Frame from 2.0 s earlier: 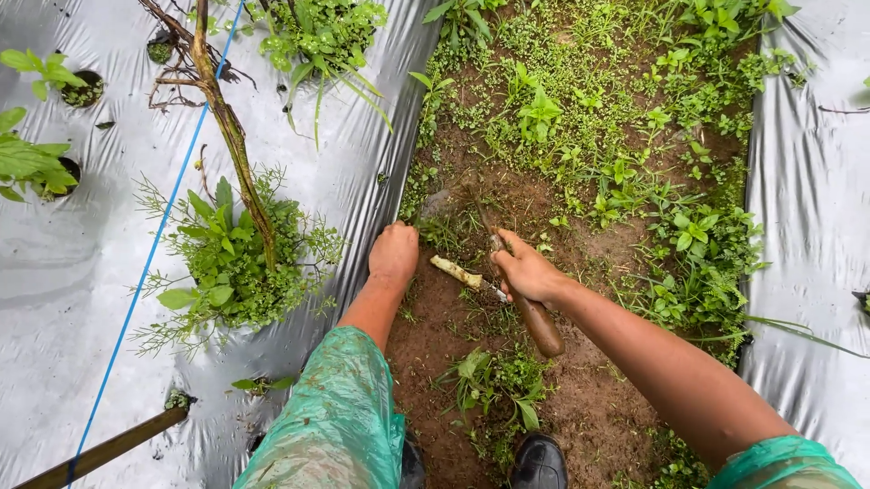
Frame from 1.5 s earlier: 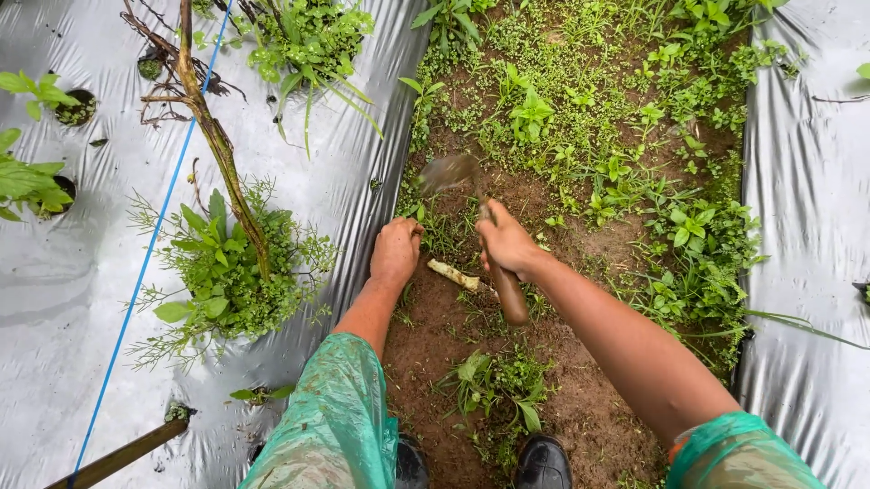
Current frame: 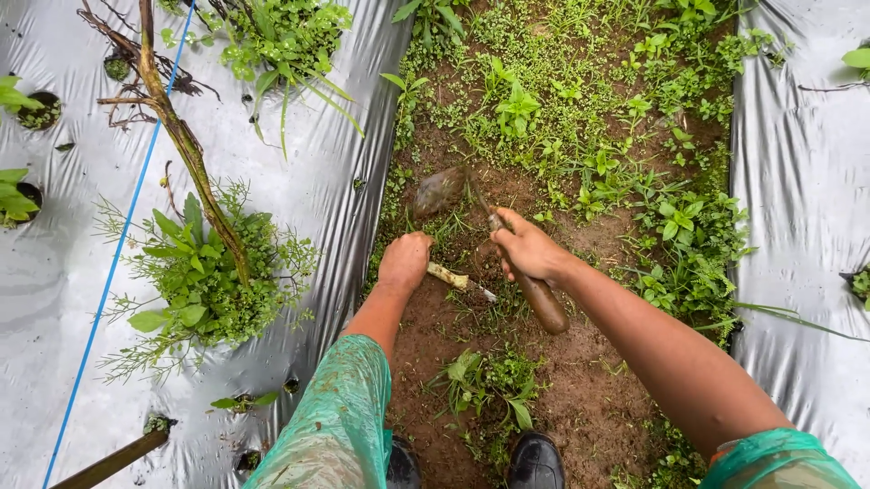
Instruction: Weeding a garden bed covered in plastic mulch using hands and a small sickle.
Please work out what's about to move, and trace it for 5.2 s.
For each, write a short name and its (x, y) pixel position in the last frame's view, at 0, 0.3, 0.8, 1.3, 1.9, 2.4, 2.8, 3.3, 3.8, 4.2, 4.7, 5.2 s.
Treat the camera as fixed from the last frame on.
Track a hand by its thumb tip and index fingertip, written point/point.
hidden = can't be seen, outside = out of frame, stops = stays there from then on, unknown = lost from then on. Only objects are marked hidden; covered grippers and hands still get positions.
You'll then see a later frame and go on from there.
small sickle with wooden handle: (496, 225) (527, 211) (547, 193) (528, 203) (509, 220) (512, 269) (562, 291) (561, 229) (583, 234) (550, 288) (554, 278) (558, 275)
small knife with pale handle: (459, 281) (459, 281) (459, 281) (459, 281) (459, 281) (459, 281) (459, 281) (459, 281) (459, 281) (459, 281) (456, 290) (463, 239)
left hand: (423, 249)/(429, 248) (443, 252)/(448, 249) (437, 251)/(438, 254) (431, 251)/(428, 245) (425, 256)/(422, 255) (435, 269)/(434, 268) (455, 273)/(454, 269) (453, 268)/(452, 265) (450, 267)/(449, 266) (445, 271)/(444, 269) (431, 290)/(431, 278) (428, 238)/(437, 228)
right hand: (498, 235)/(499, 215) (519, 219)/(524, 202) (538, 202)/(549, 184) (522, 211)/(530, 191) (507, 233)/(512, 209) (516, 281)/(510, 255) (571, 305)/(559, 274) (556, 239)/(564, 217) (578, 245)/(586, 227) (551, 300)/(553, 279) (554, 293)/(554, 269) (563, 291)/(556, 263)

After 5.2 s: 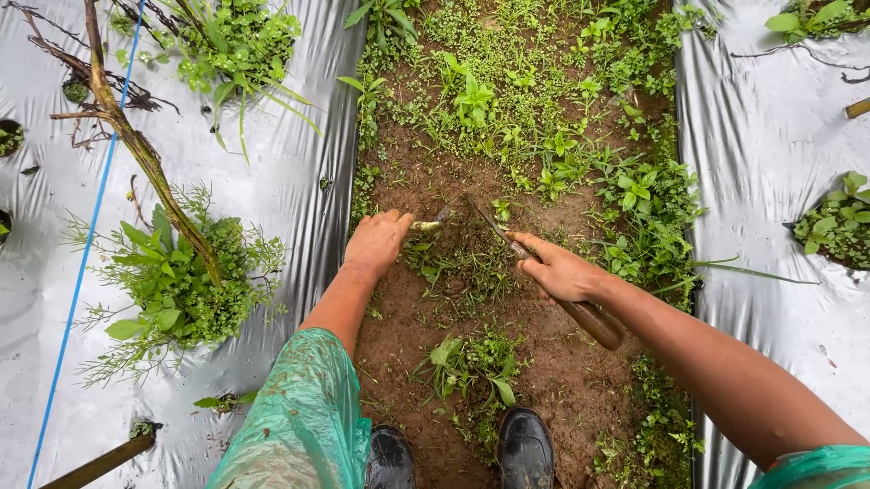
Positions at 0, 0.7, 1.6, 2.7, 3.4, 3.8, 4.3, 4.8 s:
small sickle with wooden handle: (519, 250) (533, 248) (442, 242) (462, 221) (479, 252) (486, 293) (491, 305) (554, 240)
small knife with pale handle: (427, 225) (435, 239) (399, 262) (399, 262) (399, 262) (438, 264) (445, 278) (455, 260)
left hand: (399, 232)/(408, 222) (409, 246)/(415, 236) (358, 242)/(368, 230) (364, 265)/(373, 254) (396, 263)/(398, 253) (413, 268)/(415, 251) (429, 286)/(431, 270) (430, 273)/(423, 253)
right hand: (524, 264)/(518, 240) (542, 263)/(530, 237) (439, 251)/(436, 229) (460, 231)/(463, 208) (482, 264)/(477, 242) (490, 306)/(487, 285) (493, 322)/(484, 291) (549, 252)/(554, 228)

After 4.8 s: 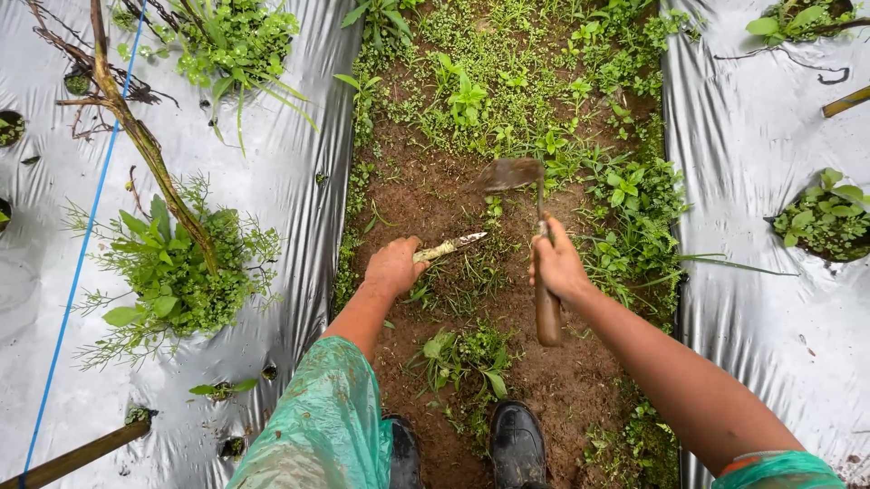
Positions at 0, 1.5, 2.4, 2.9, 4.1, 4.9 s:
small sickle with wooden handle: (544, 231) (493, 277) (432, 261) (437, 283) (485, 280) (526, 251)
small knife with pale handle: (447, 247) (424, 270) (424, 270) (424, 270) (433, 283) (414, 254)
left hand: (424, 265)/(416, 246) (388, 273)/(387, 259) (343, 250)/(353, 245) (345, 255)/(352, 252) (408, 305)/(403, 289) (413, 287)/(396, 267)
right hand: (539, 242)/(544, 220) (497, 286)/(494, 267) (436, 271)/(434, 248) (446, 292)/(438, 271) (488, 285)/(476, 272) (527, 254)/(524, 236)

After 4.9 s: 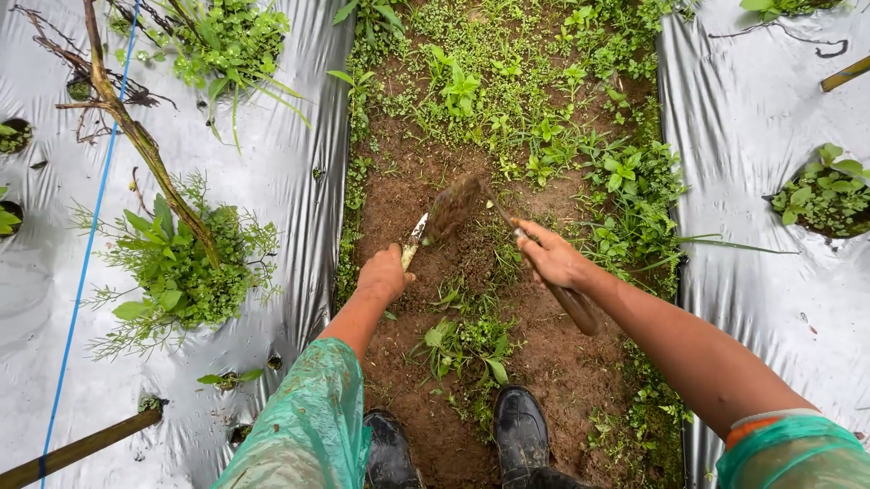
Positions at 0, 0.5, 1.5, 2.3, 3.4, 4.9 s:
small sickle with wooden handle: (521, 236) (533, 292) (546, 280) (554, 269) (546, 303) (587, 263)
pile of pulled weeds: (466, 344) (466, 344) (463, 347) (465, 295) (496, 287) (550, 224)
left hand: (412, 278)/(395, 258) (437, 283)/(427, 265) (475, 385)/(511, 360) (468, 304)/(433, 298) (519, 333)/(500, 265) (513, 237)/(550, 203)
right hand: (521, 239)/(519, 222) (531, 301)/(531, 284) (545, 287)/(549, 270) (532, 246)/(539, 222) (542, 304)/(546, 274) (591, 252)/(588, 241)

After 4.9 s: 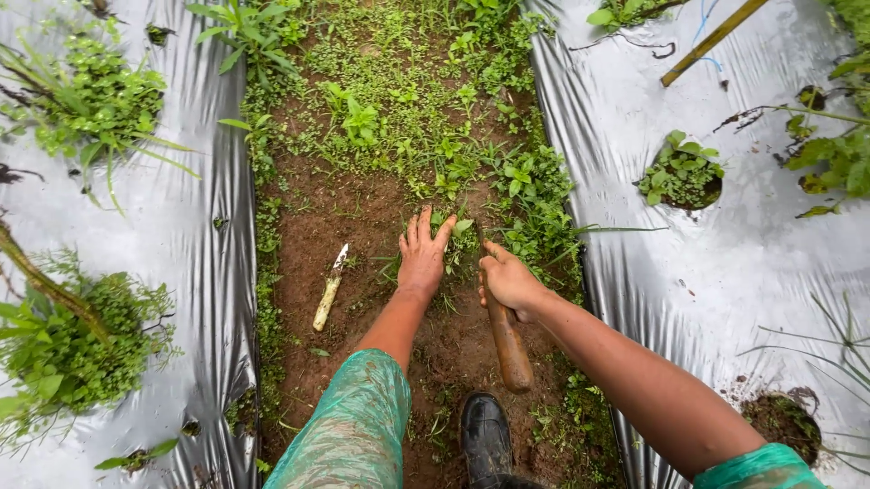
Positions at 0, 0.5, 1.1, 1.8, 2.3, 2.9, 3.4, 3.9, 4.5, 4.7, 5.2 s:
small sickle with wooden handle: (488, 272) (583, 290) (729, 446) outside outside outside outside outside outside outside outside
pile of pulled weeds: (457, 239) (535, 244) (659, 323) outside outside outside outside outside outside outside hidden
left hand: (426, 256)/(454, 219) (518, 244)/(557, 217) (671, 347)/(729, 342) outside outside outside outside outside outside outside (752, 387)/(709, 371)
right hand: (486, 261)/(488, 250) (591, 275)/(589, 262) (786, 458)/(769, 426) outside outside outside outside outside outside outside outside/(793, 486)

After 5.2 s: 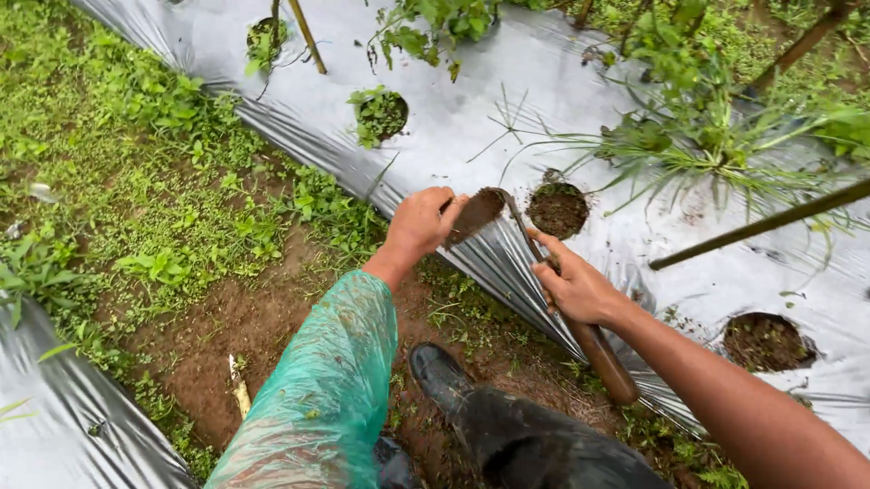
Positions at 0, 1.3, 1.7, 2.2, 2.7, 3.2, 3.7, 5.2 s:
small sickle with wooden handle: (549, 268) (323, 291) stops
left hand: (466, 199)/(451, 212) (207, 296)/(201, 309) (187, 317)/(181, 332) (167, 332)/(161, 347) (114, 354)/(125, 353) (98, 356)/(107, 362) (121, 348)/(124, 361) (177, 363)/(185, 371)
right hand: (540, 267)/(530, 233) (175, 413)/(187, 409) (155, 439)/(173, 446) (142, 469)/(153, 467) (135, 467)/(135, 445) (127, 478)/(135, 472) (123, 481)/(112, 461) outside

